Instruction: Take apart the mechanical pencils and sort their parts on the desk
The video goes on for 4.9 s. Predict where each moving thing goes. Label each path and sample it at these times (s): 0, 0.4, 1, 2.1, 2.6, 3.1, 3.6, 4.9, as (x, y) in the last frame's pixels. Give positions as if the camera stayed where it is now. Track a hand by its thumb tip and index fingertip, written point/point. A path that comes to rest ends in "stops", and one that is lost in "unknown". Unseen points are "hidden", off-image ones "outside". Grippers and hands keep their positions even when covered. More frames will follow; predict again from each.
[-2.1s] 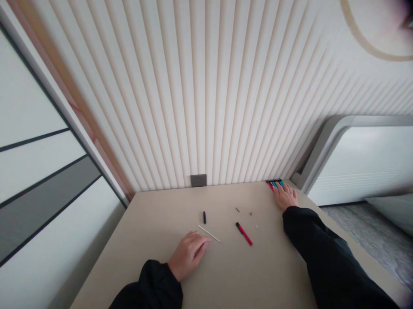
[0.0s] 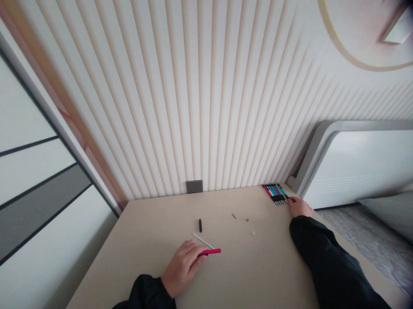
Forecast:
red pencil barrel: (210, 251) (210, 251) (207, 246) (194, 235) (183, 230) (190, 232) (191, 234) (193, 235)
thin white lead tube: (204, 241) (204, 241) (204, 241) (203, 245) (204, 249) (210, 234) (214, 231) (215, 242)
left hand: (204, 258)/(209, 252) (205, 258)/(210, 251) (201, 253)/(206, 246) (194, 242)/(194, 240) (184, 234)/(188, 232) (190, 238)/(190, 234) stops

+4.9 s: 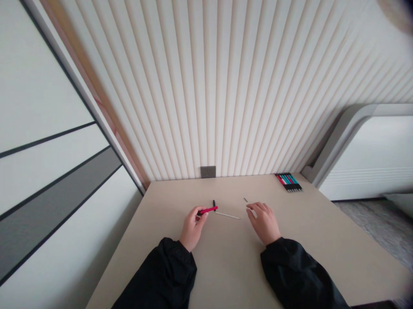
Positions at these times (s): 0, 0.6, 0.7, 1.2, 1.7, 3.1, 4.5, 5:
red pencil barrel: (208, 210) (209, 211) (209, 211) (211, 213) (213, 215) (201, 216) (211, 214) (214, 216)
small white end cap: hidden hidden (266, 217) (223, 211) hidden hidden hidden hidden
right hand: (248, 210)/(247, 209) (263, 214)/(262, 216) (259, 214)/(256, 214) (225, 212)/(221, 208) (225, 215)/(220, 210) (235, 214)/(234, 217) (235, 211)/(233, 214) (231, 215)/(229, 217)

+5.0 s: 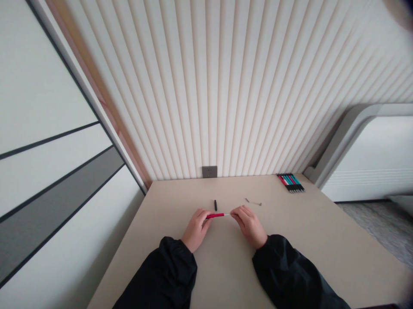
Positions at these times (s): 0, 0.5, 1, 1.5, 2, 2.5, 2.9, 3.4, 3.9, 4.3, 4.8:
right hand: (233, 215)/(231, 217) (234, 214)/(232, 216) (234, 214)/(232, 218) (233, 216)/(229, 215) (231, 218)/(228, 218) (231, 218)/(228, 214) (242, 213)/(240, 212) (240, 218)/(239, 220) (242, 217)/(241, 218) (239, 217)/(239, 219) (233, 220)/(232, 221)

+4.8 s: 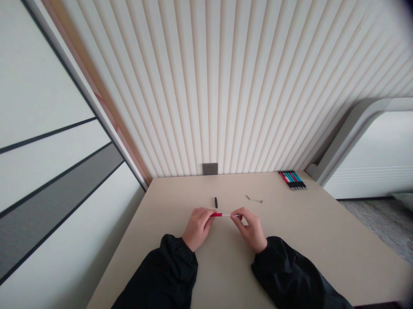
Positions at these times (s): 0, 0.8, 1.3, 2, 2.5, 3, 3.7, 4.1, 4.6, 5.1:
thin white lead tube: (229, 215) (226, 215) (238, 199) (235, 200) (235, 220) (239, 212) (236, 211) stops
black pencil grip: (216, 203) (216, 203) (216, 201) (217, 210) (219, 213) (220, 213) (221, 214) (221, 217) stops
left hand: (214, 218)/(218, 215) (214, 220)/(218, 218) (220, 203)/(214, 203) (215, 213)/(217, 211) (218, 217)/(222, 212) (219, 218)/(223, 212) (219, 218)/(223, 212) (221, 221)/(224, 216) stops
right hand: (234, 217)/(233, 218) (234, 214)/(233, 216) (243, 202)/(240, 201) (244, 206)/(240, 203) (238, 209)/(239, 197) (234, 212)/(231, 204) (234, 215)/(226, 209) (230, 220)/(221, 212) (236, 213)/(230, 203) (234, 212)/(235, 199)

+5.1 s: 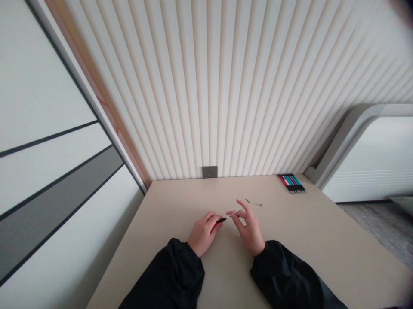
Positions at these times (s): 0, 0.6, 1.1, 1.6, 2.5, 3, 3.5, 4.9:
thin white lead tube: (234, 213) (238, 211) hidden hidden (233, 212) (234, 213) (239, 221) (236, 214)
small metal spring: (247, 200) (247, 200) (247, 200) (240, 201) (223, 215) (222, 213) hidden hidden
right hand: (234, 215)/(235, 202) (248, 208)/(244, 200) (250, 203)/(247, 199) (241, 200)/(238, 194) (226, 212)/(226, 206) (225, 214)/(226, 207) (244, 202)/(238, 198) (243, 206)/(235, 207)

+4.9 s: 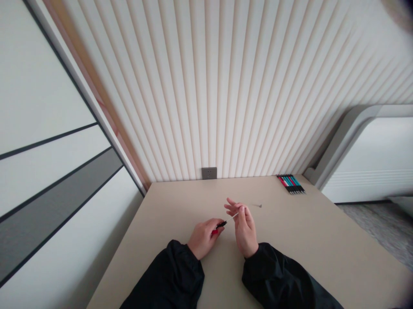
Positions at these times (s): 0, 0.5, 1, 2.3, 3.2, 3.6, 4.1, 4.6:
red pencil barrel: (216, 231) (209, 224) (207, 223) (211, 218) (215, 226) stops
thin white lead tube: (235, 215) (225, 216) (225, 211) (220, 216) hidden hidden hidden hidden
black pencil grip: (221, 224) (216, 219) (214, 217) hidden (229, 225) (228, 224) (225, 222) (225, 223)
left hand: (223, 229)/(226, 224) (216, 222)/(219, 219) (214, 221)/(217, 217) (213, 219)/(216, 217) (217, 227)/(217, 229) stops
right hand: (242, 208)/(234, 209) (228, 213)/(221, 215) (225, 214)/(220, 212) (229, 222)/(222, 219) (222, 227)/(223, 228) (222, 226)/(221, 228) (225, 225)/(222, 211) (224, 225)/(222, 213)

